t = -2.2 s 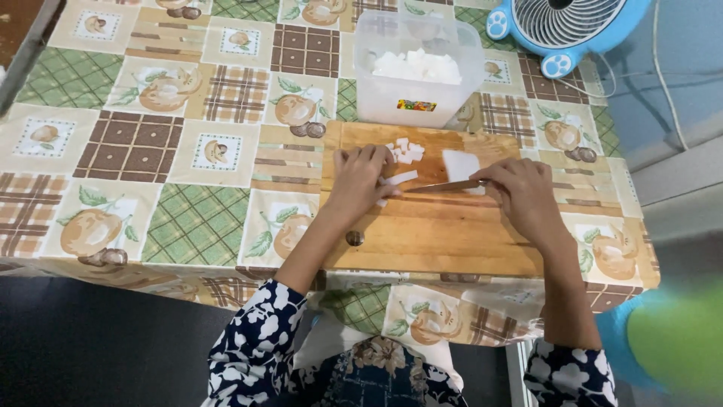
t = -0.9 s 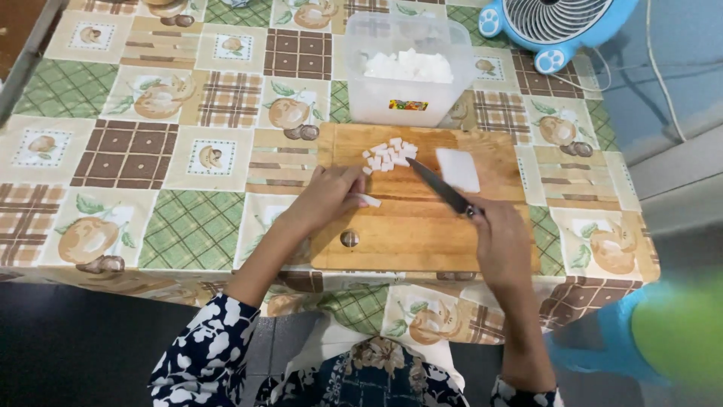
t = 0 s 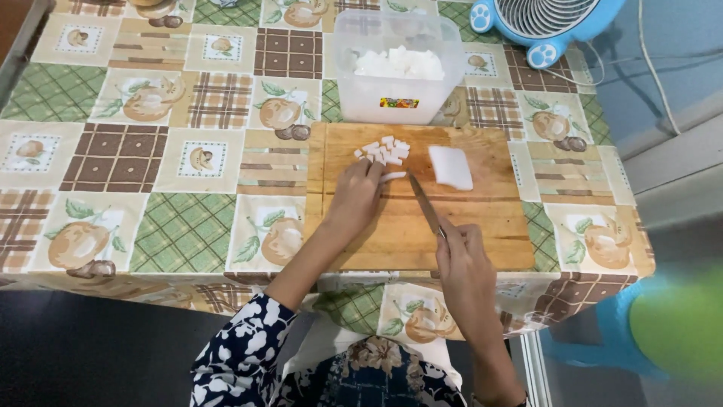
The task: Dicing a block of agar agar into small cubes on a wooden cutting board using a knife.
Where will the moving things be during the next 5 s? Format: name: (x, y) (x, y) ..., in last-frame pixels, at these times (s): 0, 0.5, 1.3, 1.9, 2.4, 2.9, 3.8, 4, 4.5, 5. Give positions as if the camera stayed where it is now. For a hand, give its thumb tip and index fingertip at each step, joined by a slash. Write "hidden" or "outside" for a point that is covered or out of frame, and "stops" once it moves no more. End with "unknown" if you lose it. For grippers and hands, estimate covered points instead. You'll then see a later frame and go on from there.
kitchen knife with grey handle: (433, 219) (425, 218) (420, 221) (418, 224) (411, 219) (405, 219) (406, 226) (418, 220) (427, 210) (427, 210)
left hand: (382, 187)/(381, 174) (378, 185)/(380, 176) (375, 187)/(372, 177) (374, 187)/(371, 176) (373, 187)/(371, 178) (373, 187)/(372, 178) (369, 185)/(367, 176) (369, 175)/(365, 164) (376, 183)/(372, 143) (391, 191)/(364, 146)
right hand: (439, 241)/(440, 221) (431, 239)/(430, 217) (430, 242)/(427, 223) (428, 244)/(426, 225) (421, 238)/(416, 219) (416, 240)/(413, 218) (415, 249)/(410, 226) (438, 238)/(428, 227) (424, 200)/(416, 183) (399, 190)/(394, 144)

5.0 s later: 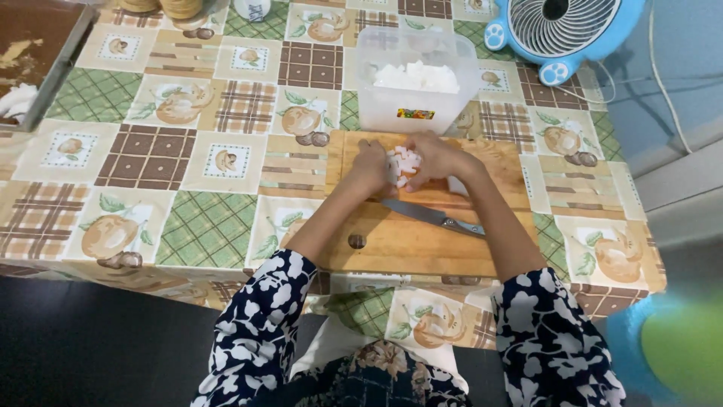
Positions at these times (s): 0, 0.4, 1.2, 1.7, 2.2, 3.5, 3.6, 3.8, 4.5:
bunch of diced agar agar cubes: (403, 163) (402, 162) (415, 137) (422, 60) (396, 169) (397, 170) (397, 169) (396, 168) (407, 117)
left hand: (402, 199)/(377, 155) (407, 196)/(384, 157) (427, 162)/(415, 144) (424, 74)/(417, 49) (372, 205)/(378, 176) (404, 191)/(385, 161) (407, 192)/(386, 160) (400, 195)/(391, 164) (411, 148)/(410, 129)
right hand: (410, 198)/(407, 154) (404, 188)/(400, 155) (414, 151)/(407, 134) (426, 53)/(422, 49) (411, 162)/(394, 139) (401, 197)/(393, 169) (398, 197)/(392, 169) (398, 186)/(386, 170) (415, 128)/(405, 115)

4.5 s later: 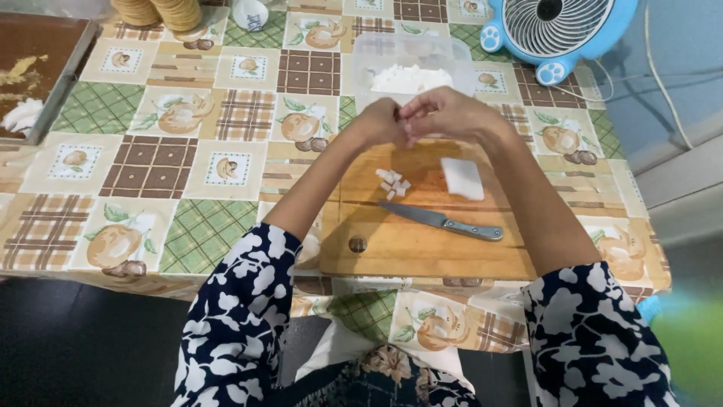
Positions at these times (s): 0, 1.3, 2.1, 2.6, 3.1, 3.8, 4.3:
bunch of diced agar agar cubes: (403, 121) (392, 177) (393, 175) (407, 96) (392, 178) stops
left hand: (408, 152)/(407, 133) (386, 180)/(386, 159) (394, 200)/(391, 172) (410, 124)/(410, 102) (399, 75)/(410, 37) (352, 131)/(346, 118) (354, 136)/(352, 120)
right hand: (411, 132)/(401, 120) (402, 185)/(399, 166) (394, 182)/(388, 164) (410, 112)/(404, 95) (420, 79)/(406, 72) (386, 195)/(381, 189) (396, 187)/(393, 184)

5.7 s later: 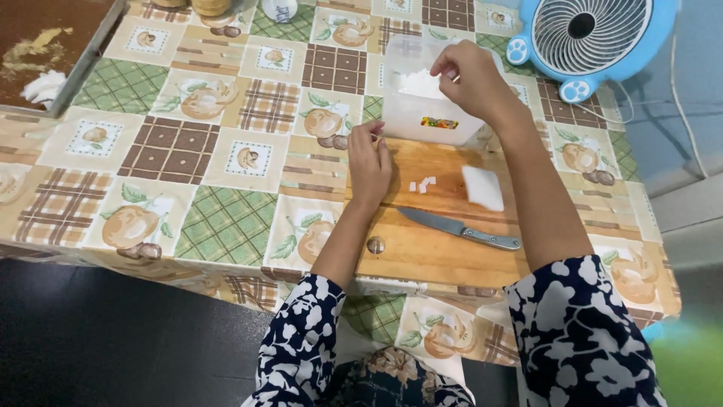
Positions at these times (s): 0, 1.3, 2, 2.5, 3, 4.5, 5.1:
left hand: (380, 140)/(381, 126) (381, 142)/(383, 125) (381, 143)/(384, 127) (382, 142)/(384, 127) (387, 144)/(389, 131) (432, 168)/(434, 163) (447, 66)/(457, 55)
right hand: (444, 77)/(434, 78) (409, 190)/(416, 185) (421, 190)/(419, 185) (418, 199)/(417, 191) (425, 180)/(427, 173) (483, 194)/(493, 158) (481, 187)/(484, 161)

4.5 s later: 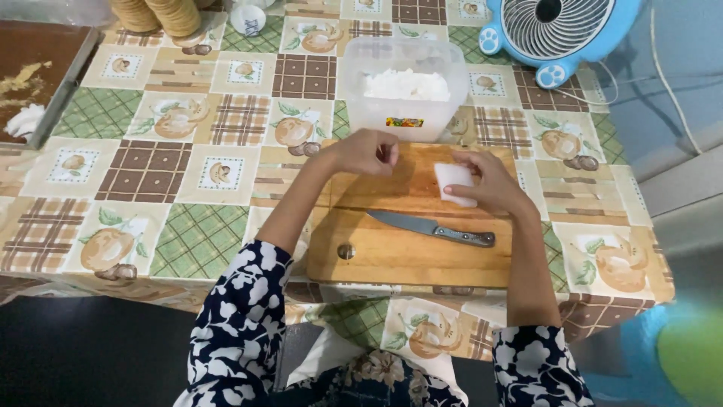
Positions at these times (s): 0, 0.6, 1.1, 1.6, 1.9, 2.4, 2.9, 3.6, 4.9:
kitchen knife with grey handle: (432, 228) (432, 228) (432, 228) (432, 228) (432, 228) (432, 228) (432, 228) (432, 228) (417, 197)
white agar agar block: (455, 183) (452, 183) (452, 182) (452, 181) (451, 184) (441, 192) (421, 193) (394, 178) (388, 183)
left hand: (390, 174)/(394, 167) (394, 70)/(401, 58) (384, 162)/(384, 154) (387, 166)/(391, 159) (383, 89)/(396, 82) (414, 180)/(410, 152) (420, 203)/(414, 169) (389, 181)/(382, 154) (401, 199)/(384, 170)
right hand: (446, 195)/(455, 156) (444, 188)/(448, 160) (442, 193)/(447, 161) (443, 193)/(450, 157) (449, 198)/(446, 168) (440, 190)/(439, 179) (432, 204)/(431, 173) (403, 194)/(404, 177) (425, 211)/(414, 194)

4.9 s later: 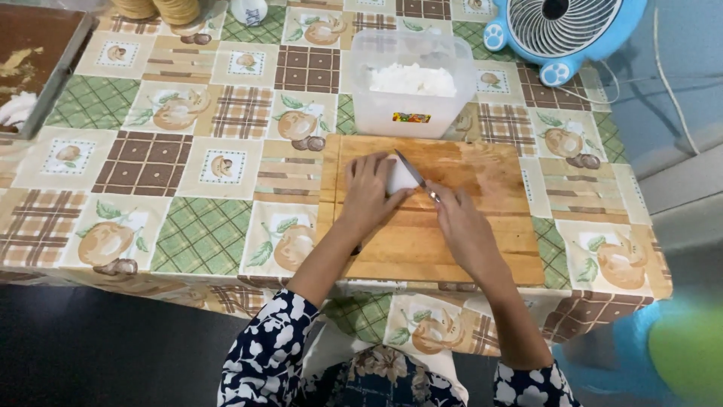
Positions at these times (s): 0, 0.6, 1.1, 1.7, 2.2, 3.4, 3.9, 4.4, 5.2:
kitchen knife with grey handle: (428, 190) (423, 187) (441, 211) (423, 196) (418, 192) (417, 203) (416, 204) (402, 191) (461, 223)
left hand: (412, 192)/(395, 161) (409, 190)/(397, 169) (404, 193)/(396, 173) (405, 193)/(399, 174) (399, 194)/(394, 175) (394, 195)/(390, 180) (392, 196)/(388, 184) (391, 196)/(386, 190) (412, 174)/(403, 168)
right hand: (438, 204)/(426, 186) (434, 204)/(419, 188) (455, 231)/(442, 211) (438, 216)/(424, 195) (430, 212)/(419, 193) (432, 222)/(420, 199) (430, 224)/(419, 205) (412, 206)/(401, 193) (470, 231)/(460, 211)

